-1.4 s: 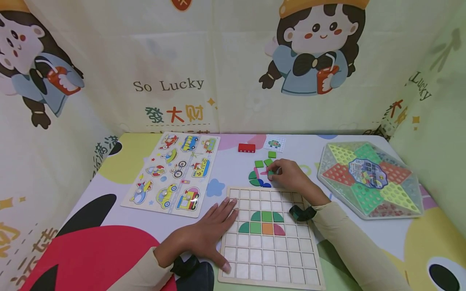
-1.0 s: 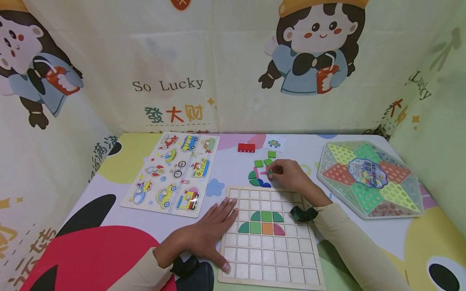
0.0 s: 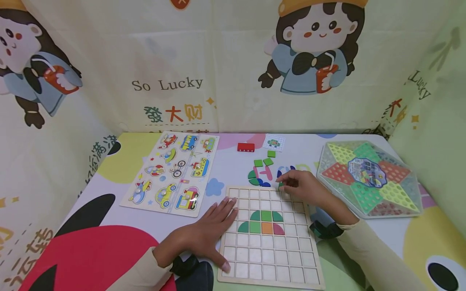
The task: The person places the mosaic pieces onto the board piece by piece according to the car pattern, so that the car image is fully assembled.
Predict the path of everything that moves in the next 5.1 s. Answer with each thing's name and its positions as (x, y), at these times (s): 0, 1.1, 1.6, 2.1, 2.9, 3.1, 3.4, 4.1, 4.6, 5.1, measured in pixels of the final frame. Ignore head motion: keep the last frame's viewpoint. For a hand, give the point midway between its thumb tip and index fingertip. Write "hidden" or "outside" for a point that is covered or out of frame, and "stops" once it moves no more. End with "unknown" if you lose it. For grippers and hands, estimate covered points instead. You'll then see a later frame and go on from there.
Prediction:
dark green quarter-circle tile: (280, 185) (289, 204) (287, 217) (288, 225) (289, 229) stops
right hand: (280, 188) (288, 207) (288, 218) (289, 227) (288, 229) (287, 229) (286, 227) (281, 203) (290, 186) (290, 180)

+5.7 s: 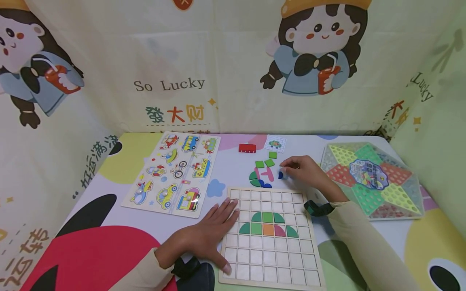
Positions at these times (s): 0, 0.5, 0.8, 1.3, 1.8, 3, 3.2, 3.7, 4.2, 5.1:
dark green quarter-circle tile: (253, 175) (253, 175) (253, 175) (253, 175) (252, 178) (253, 174) (251, 174) (256, 170) (256, 179) (249, 211)
right hand: (283, 169) (267, 169) (257, 171) (252, 175) (251, 178) (252, 177) (252, 176) (254, 168) (255, 178) (247, 212)

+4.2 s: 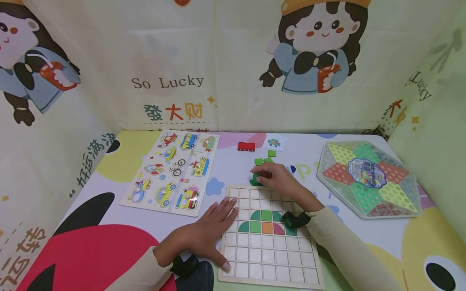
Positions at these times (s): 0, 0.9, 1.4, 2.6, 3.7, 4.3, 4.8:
dark green quarter-circle tile: (255, 178) (249, 209) (243, 227) (243, 237) stops
right hand: (254, 177) (246, 210) (241, 230) (238, 245) (247, 211) (262, 180) (269, 159)

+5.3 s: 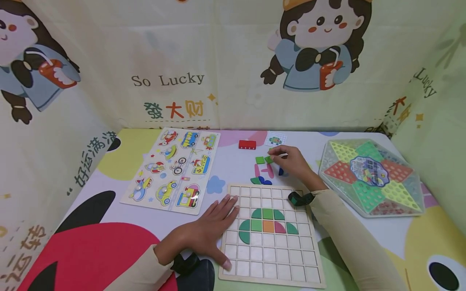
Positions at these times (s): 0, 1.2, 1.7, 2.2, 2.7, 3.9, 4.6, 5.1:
light green square tile: (269, 160) (268, 159) (269, 159) (268, 159) (269, 160) (269, 175) (265, 192) (261, 209)
right hand: (271, 155) (266, 160) (265, 161) (264, 161) (266, 161) (267, 174) (265, 191) (259, 208)

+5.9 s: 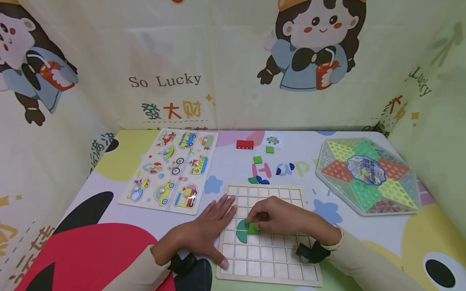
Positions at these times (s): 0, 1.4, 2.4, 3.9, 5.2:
light green square tile: (253, 229) (254, 238) stops
right hand: (251, 229) (251, 237) (255, 205) (260, 157) (255, 160)

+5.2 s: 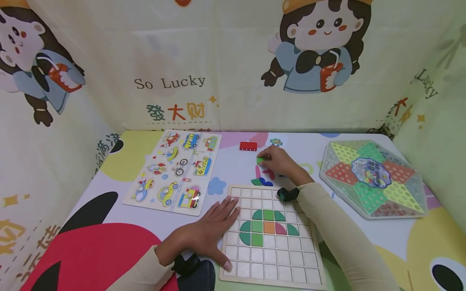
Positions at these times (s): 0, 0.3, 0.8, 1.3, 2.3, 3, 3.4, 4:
light green square tile: (261, 160) (262, 159) (263, 162) (265, 166) (267, 187) (266, 207) (266, 218) (268, 236)
right hand: (259, 161) (260, 161) (262, 162) (264, 166) (267, 186) (265, 206) (266, 218) (268, 236)

